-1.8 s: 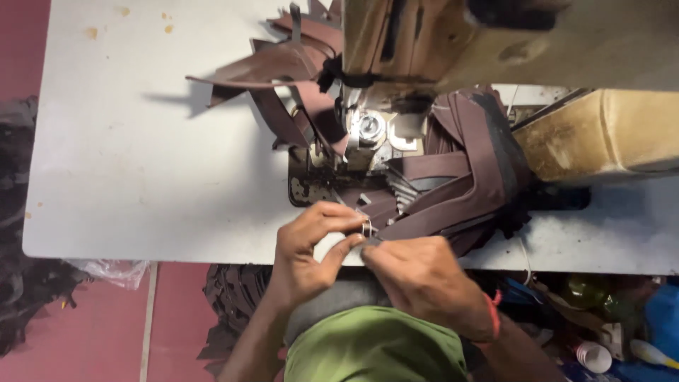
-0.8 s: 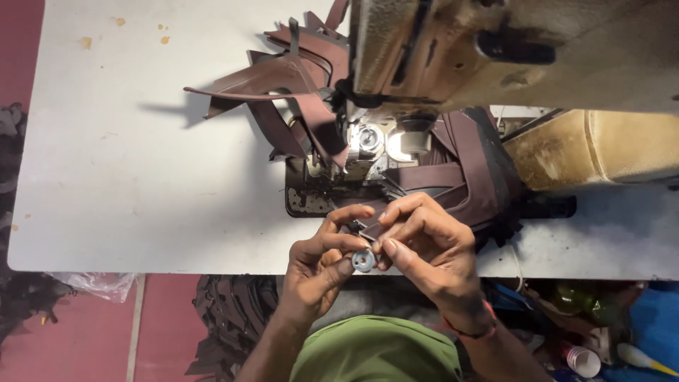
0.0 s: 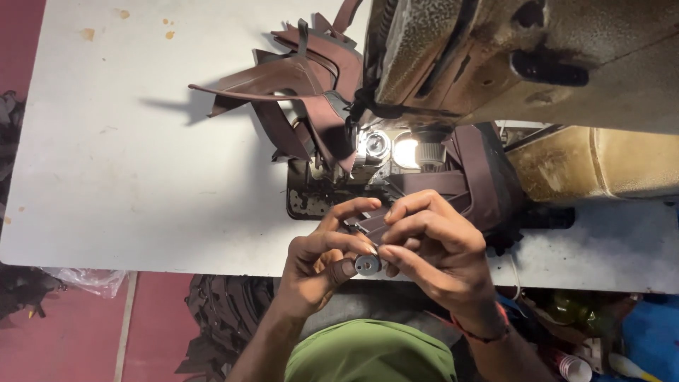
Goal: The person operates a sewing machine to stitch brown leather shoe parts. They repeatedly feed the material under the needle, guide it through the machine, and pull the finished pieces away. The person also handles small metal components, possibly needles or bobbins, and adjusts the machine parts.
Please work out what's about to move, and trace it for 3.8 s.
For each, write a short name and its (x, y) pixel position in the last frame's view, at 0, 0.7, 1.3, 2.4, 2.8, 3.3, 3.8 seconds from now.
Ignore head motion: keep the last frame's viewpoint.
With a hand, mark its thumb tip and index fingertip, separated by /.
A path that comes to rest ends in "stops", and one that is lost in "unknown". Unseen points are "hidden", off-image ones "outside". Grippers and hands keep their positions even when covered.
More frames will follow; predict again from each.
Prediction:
small metal bobbin: (367, 265) (391, 136) (383, 141) (386, 147) stops
left hand: (354, 267)/(365, 253) (350, 235)/(351, 219) (361, 199)/(369, 157) (371, 199)/(380, 172) (371, 195)/(360, 167) (342, 152)/(339, 111) (339, 164)/(343, 113)
right hand: (391, 250)/(391, 244) (395, 152)/(392, 138) (417, 148)/(390, 124) (392, 172)/(380, 164) (413, 131)/(407, 116) (402, 119)/(400, 98) (399, 123)/(398, 106)

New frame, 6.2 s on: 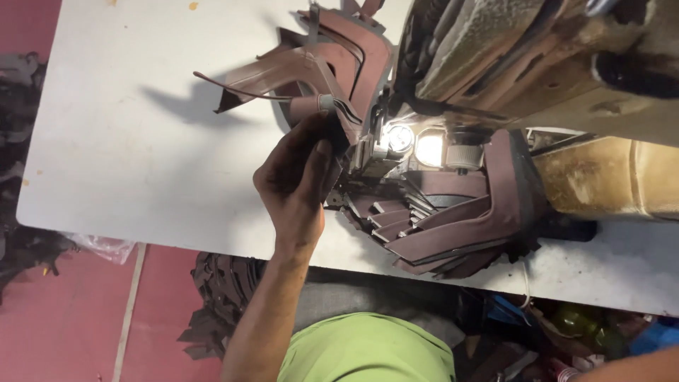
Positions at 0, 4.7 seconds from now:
chain of stitched brown leather pieces: (316, 83) (299, 78)
left hand: (322, 148)/(317, 121) (352, 169)/(352, 114)

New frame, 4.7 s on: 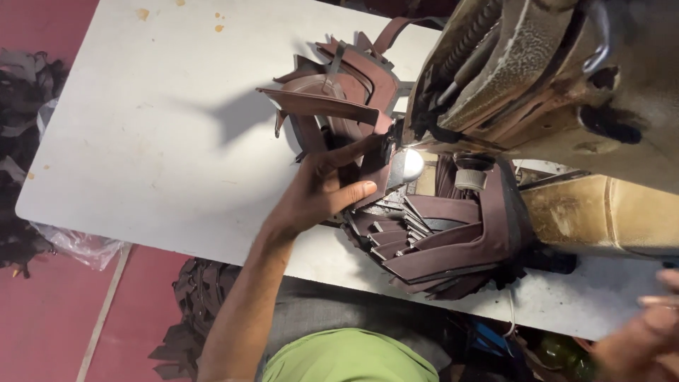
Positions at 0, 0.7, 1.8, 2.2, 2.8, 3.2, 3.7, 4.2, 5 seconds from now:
chain of stitched brown leather pieces: (342, 104) (332, 106) (359, 103) (344, 104) (355, 85) (371, 87) stops
V-shaped brown leather shoe piece: (494, 236) (494, 236) (494, 236) (494, 236) (494, 236) (494, 236) (486, 237) (383, 276) (372, 229)
left hand: (370, 190)/(376, 140) (364, 173)/(380, 116) (370, 161)/(369, 121) (349, 162)/(334, 155) (358, 130)/(363, 111) (308, 217)/(313, 198) (309, 217)/(317, 199) (374, 260)/(374, 237) (370, 175)/(363, 156)
right hand: (627, 278)/(631, 263) (495, 287)/(499, 272) (473, 309)/(476, 299) (469, 314)/(469, 300) (476, 296)/(476, 281) (486, 208)/(498, 194) (482, 200)/(498, 185) (376, 288)/(390, 265) (382, 203)/(388, 176)

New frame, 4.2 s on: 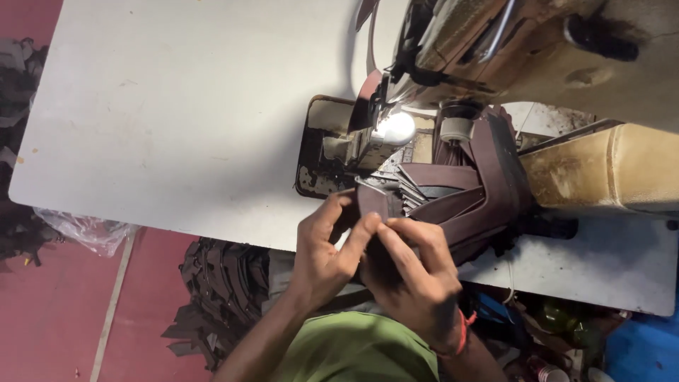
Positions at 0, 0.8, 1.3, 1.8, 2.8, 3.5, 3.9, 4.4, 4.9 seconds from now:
V-shaped brown leather shoe piece: (382, 236) (370, 190) (364, 189) (364, 182) (354, 151) (357, 143) (365, 127) (362, 110) (352, 102)
left hand: (372, 220)/(372, 198) (367, 134)/(360, 114) (362, 134)/(358, 115) (360, 148)/(352, 122) (348, 196)/(343, 170) (348, 156)/(349, 135) (357, 135)/(359, 114) (352, 127)/(357, 104) (357, 127)/(349, 113)
right hand: (375, 247)/(388, 222) (380, 164)/(386, 135) (375, 163)/(381, 134) (376, 156)/(380, 128) (369, 153)/(375, 129) (361, 175)/(368, 136) (373, 164)/(369, 143) (389, 149)/(375, 127) outside/(674, 280)

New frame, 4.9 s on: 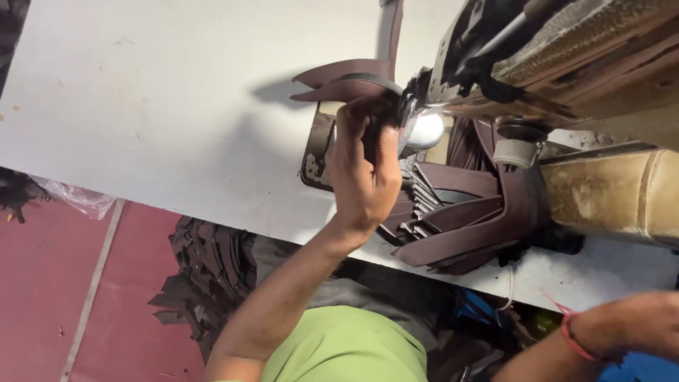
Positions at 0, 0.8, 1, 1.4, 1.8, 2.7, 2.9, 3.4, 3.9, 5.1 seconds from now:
V-shaped brown leather shoe piece: (384, 93) (398, 88) (408, 86) (385, 85) (389, 84) (390, 83) (390, 82) stops
V-shaped brown leather shoe piece: (518, 215) (518, 215) (518, 215) (518, 215) (518, 215) (499, 222) (501, 225) (387, 205) (384, 195) (381, 147)
left hand: (386, 122)/(379, 106) (387, 130)/(385, 115) (389, 128)/(387, 113) (392, 128)/(385, 107) (377, 161)/(361, 128) (369, 165)/(358, 147) (371, 153)/(364, 125) (360, 144)/(368, 110) (380, 131)/(370, 98) (370, 185)/(369, 155)
right hand: outside/(672, 303) (668, 297)/(671, 288) (520, 210)/(525, 192) (399, 156)/(409, 125) (397, 150)/(408, 127) (493, 177)/(516, 170) (496, 187)/(524, 169) (373, 214)/(387, 182) (397, 169)/(411, 133) (396, 152)/(402, 128)

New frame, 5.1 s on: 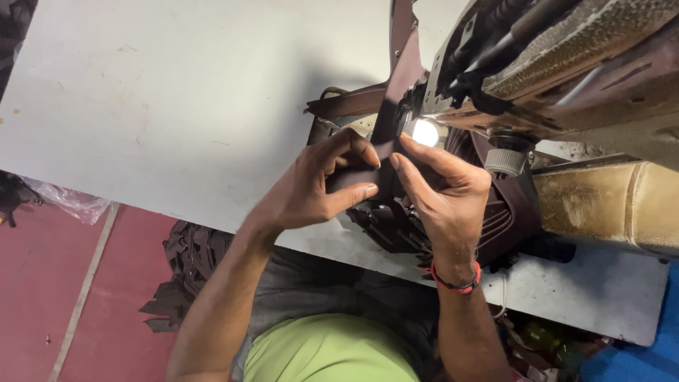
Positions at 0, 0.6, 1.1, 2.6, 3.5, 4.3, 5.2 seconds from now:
V-shaped brown leather shoe piece: (384, 154) (391, 142) (398, 121) (386, 101) (379, 105) (398, 88) (404, 83)
V-shaped brown leather shoe piece: (515, 207) (515, 207) (515, 207) (515, 207) (515, 207) hidden (416, 227)
left hand: (372, 191)/(371, 162) (373, 161)/(377, 137) (377, 134)/(386, 107) (388, 139)/(389, 123) (391, 140)/(383, 124) (374, 184)/(361, 155) (380, 154)/(376, 122)
right hand: (398, 159)/(404, 136) (382, 191)/(404, 151) (401, 169)/(401, 147) (640, 270)/outside (400, 163)/(410, 138) (445, 166)/(448, 150) (399, 249)/(420, 216)

